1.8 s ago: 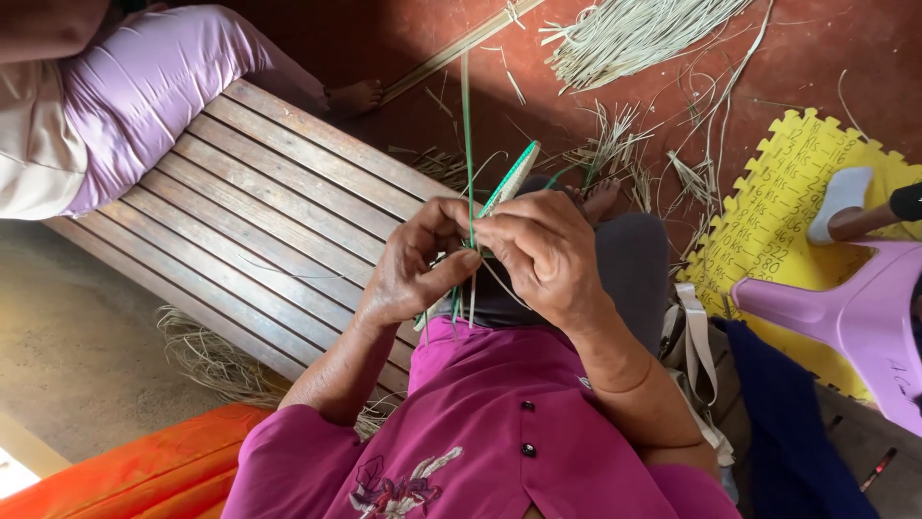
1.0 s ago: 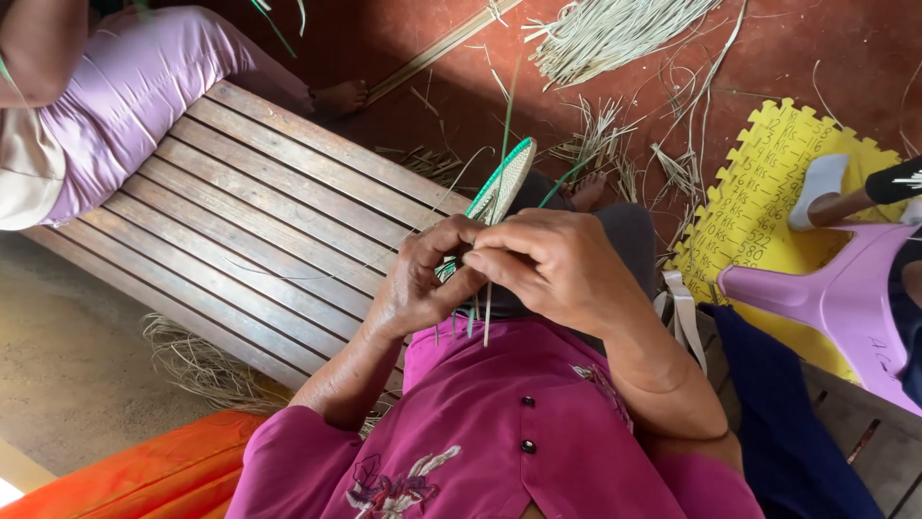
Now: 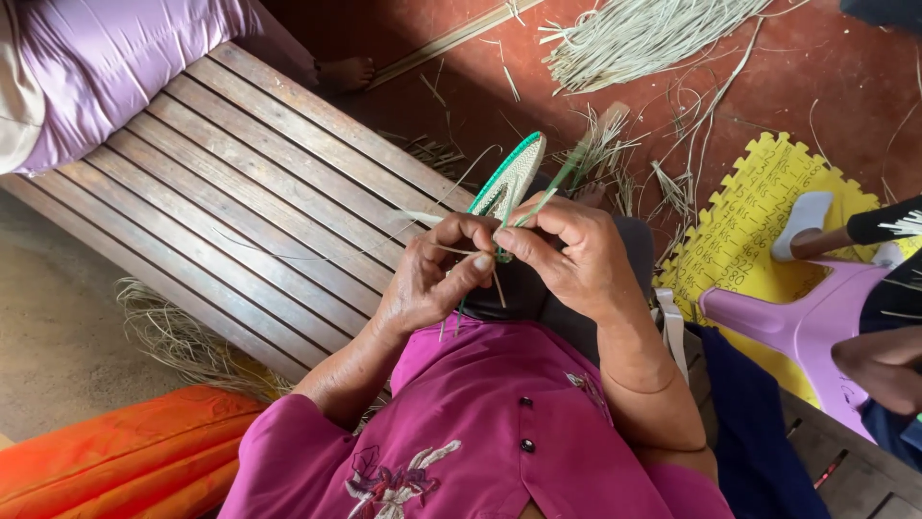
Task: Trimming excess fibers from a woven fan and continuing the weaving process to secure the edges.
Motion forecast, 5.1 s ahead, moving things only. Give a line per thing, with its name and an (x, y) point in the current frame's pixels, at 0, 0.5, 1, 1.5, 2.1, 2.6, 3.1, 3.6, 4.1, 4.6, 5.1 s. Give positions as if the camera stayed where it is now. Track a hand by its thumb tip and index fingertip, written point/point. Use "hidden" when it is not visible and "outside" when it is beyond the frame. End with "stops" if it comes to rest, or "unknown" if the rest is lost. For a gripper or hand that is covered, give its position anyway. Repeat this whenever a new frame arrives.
left hand: (493, 256)/(496, 252) (503, 254)/(503, 245) (501, 255)/(502, 253) (487, 240)/(486, 239) (490, 254)/(488, 244) (483, 254)/(476, 253) (486, 256)/(468, 241) (501, 257)/(486, 247) (512, 257)/(500, 243) (534, 261)/(535, 247) (516, 256)/(521, 250)
right hand: (499, 232)/(506, 240) (507, 240)/(504, 229) (501, 255)/(490, 233) (488, 271)/(472, 274) (496, 251)/(495, 245) (484, 289)/(475, 284) (515, 275)/(516, 259) (518, 264)/(520, 262) (544, 271)/(541, 269) (535, 265)/(540, 274) (566, 252)/(556, 226)

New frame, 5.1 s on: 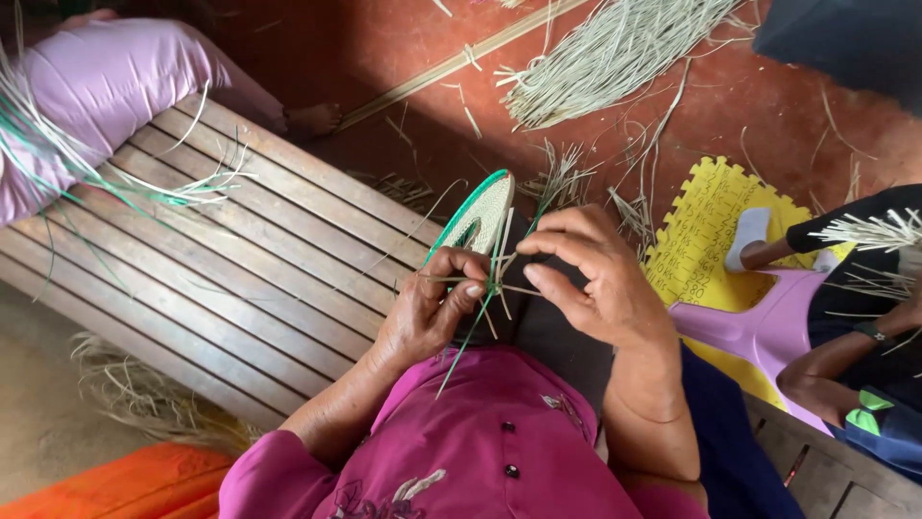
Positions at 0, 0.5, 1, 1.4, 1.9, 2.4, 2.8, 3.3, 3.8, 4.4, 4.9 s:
woven fan with green trim: (471, 226) (474, 223) (463, 214) (455, 211) (458, 216) (458, 212) (459, 210) (460, 221) (463, 218) (460, 213) (451, 212)
left hand: (480, 282)/(484, 276) (479, 278)/(483, 274) (463, 274)/(468, 270) (460, 278)/(466, 279) (463, 287)/(470, 289) (462, 288)/(461, 294) (451, 280)/(450, 276) (440, 300)/(431, 278) (449, 297)/(434, 283) (450, 289)/(456, 285) (440, 276)/(450, 280)
right hand: (524, 275)/(514, 252) (480, 284)/(481, 260) (474, 303)/(458, 297) (473, 298)/(453, 298) (471, 284)/(458, 278) (464, 288)/(453, 284) (461, 311)/(434, 309) (472, 276)/(466, 276) (470, 301)/(460, 304) (475, 280)/(467, 255) (469, 284)/(462, 263)

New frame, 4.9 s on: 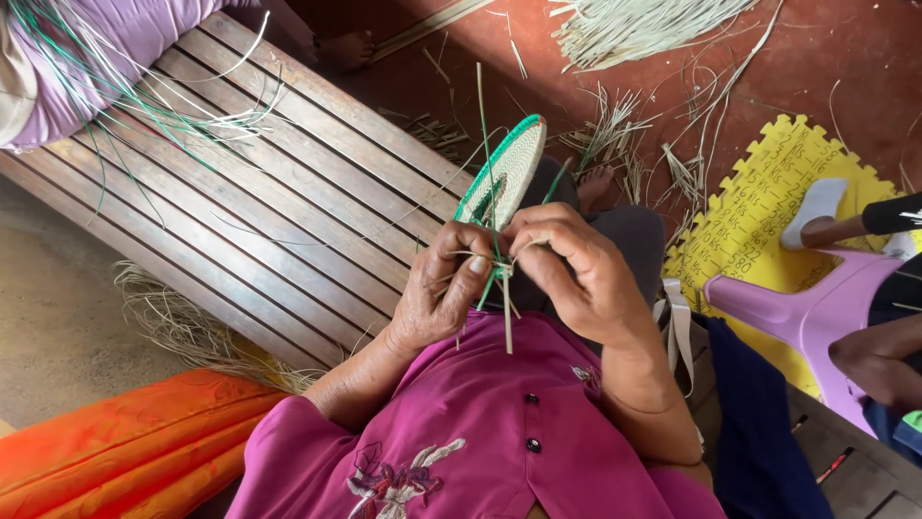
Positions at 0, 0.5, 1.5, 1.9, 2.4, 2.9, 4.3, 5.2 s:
woven fan with green trim: (501, 176) (497, 185) (632, 221) (564, 195) (557, 194) (557, 196) (548, 194) (543, 191)
left hand: (484, 251)/(494, 255) (501, 263)/(505, 267) (606, 251)/(609, 237) (578, 243)/(585, 231) (564, 236)/(579, 224) (573, 251)/(574, 245) (559, 242)/(564, 233) (565, 263)/(564, 238)
right hand: (514, 261)/(508, 235) (503, 281)/(500, 259) (636, 255)/(638, 249) (621, 266)/(624, 259) (616, 262)/(617, 254) (608, 258)/(611, 253) (594, 253)/(596, 250) (594, 255)/(597, 253)

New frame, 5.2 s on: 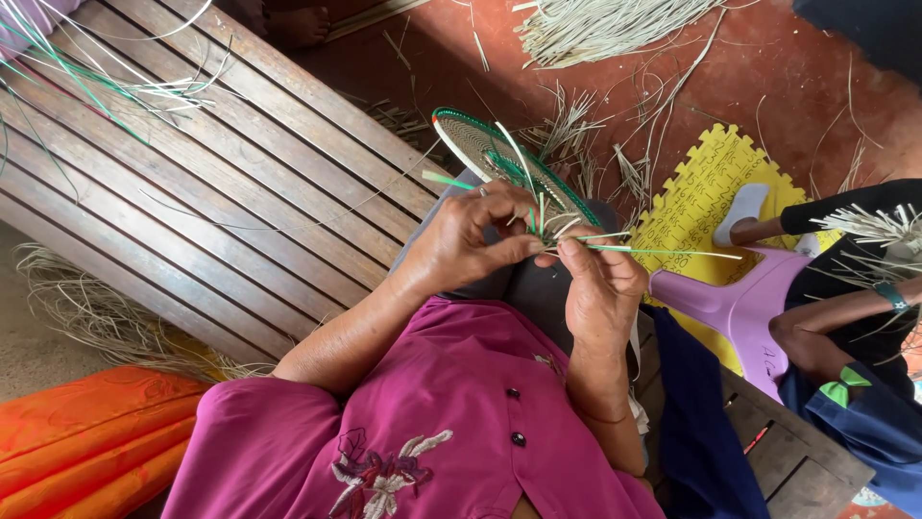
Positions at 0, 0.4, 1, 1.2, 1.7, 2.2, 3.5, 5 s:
woven fan with green trim: (519, 176) (515, 176) (514, 168) (522, 175) (529, 177) (545, 180) (640, 240) (637, 237)
left hand: (541, 247)/(540, 223) (540, 242)/(542, 231) (536, 252)/(550, 244) (548, 244)/(557, 238) (543, 224)/(560, 199) (564, 240)/(563, 233) (670, 269)/(671, 261) (659, 252)/(653, 260)
right hand: (565, 242)/(567, 240) (570, 245)/(570, 242) (573, 234)/(570, 233) (564, 235)/(562, 234) (573, 235)/(570, 234) (584, 238)/(586, 236) (761, 306)/(731, 269) (670, 276)/(673, 273)

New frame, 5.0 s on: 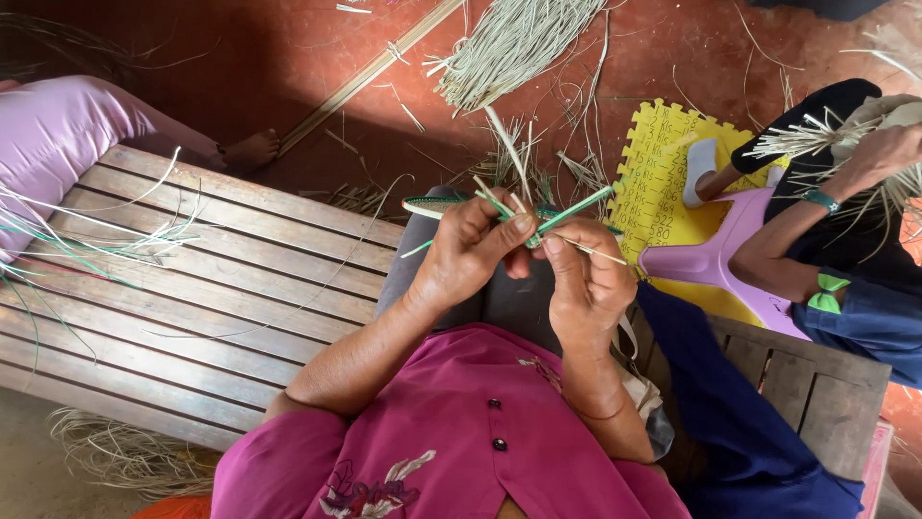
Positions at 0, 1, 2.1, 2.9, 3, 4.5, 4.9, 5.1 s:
woven fan with green trim: (511, 213) (513, 212) (479, 198) (453, 192) (447, 192) (499, 194) (539, 190) (534, 190)
left hand: (531, 219)/(535, 227) (517, 230)/(519, 237) (460, 256)/(462, 245) (390, 281)/(393, 282) (403, 288)/(405, 287) (491, 295)/(500, 296) (506, 287)/(503, 287) (493, 286)/(487, 288)
right hand: (551, 235)/(553, 232) (538, 247)/(539, 238) (466, 282)/(470, 267) (431, 291)/(425, 275) (437, 295)/(436, 274) (554, 285)/(553, 298) (669, 352)/(665, 349) (659, 368)/(655, 361)

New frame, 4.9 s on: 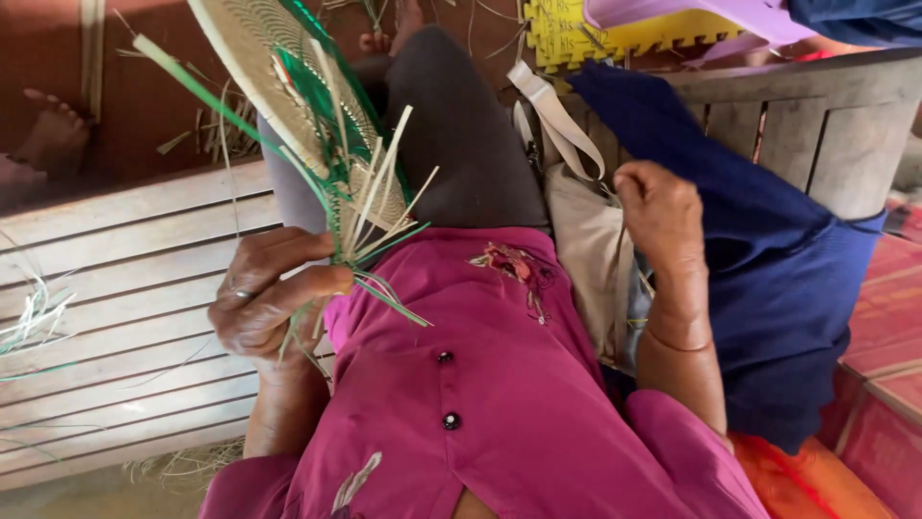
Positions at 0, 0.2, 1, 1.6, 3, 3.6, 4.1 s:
woven fan with green trim: (310, 101) (312, 95) (262, 123) (222, 125) (231, 124) (242, 114) (250, 112)
small black-handled scissors: (526, 137) (526, 137) (518, 141) (448, 238) (354, 257) (364, 252) (385, 251)
left hand: (345, 287)/(349, 276) (334, 283)/(335, 279) (307, 287)/(319, 282) (297, 290)/(309, 281) (275, 283)/(277, 275) (295, 278)/(299, 270) (319, 274)/(321, 266)
right hand: (624, 174)/(621, 170) (621, 189)/(615, 182) (517, 148)/(528, 137) (447, 221)/(431, 183) (313, 266)/(314, 230) (334, 255)/(326, 224) (352, 252)/(344, 222)

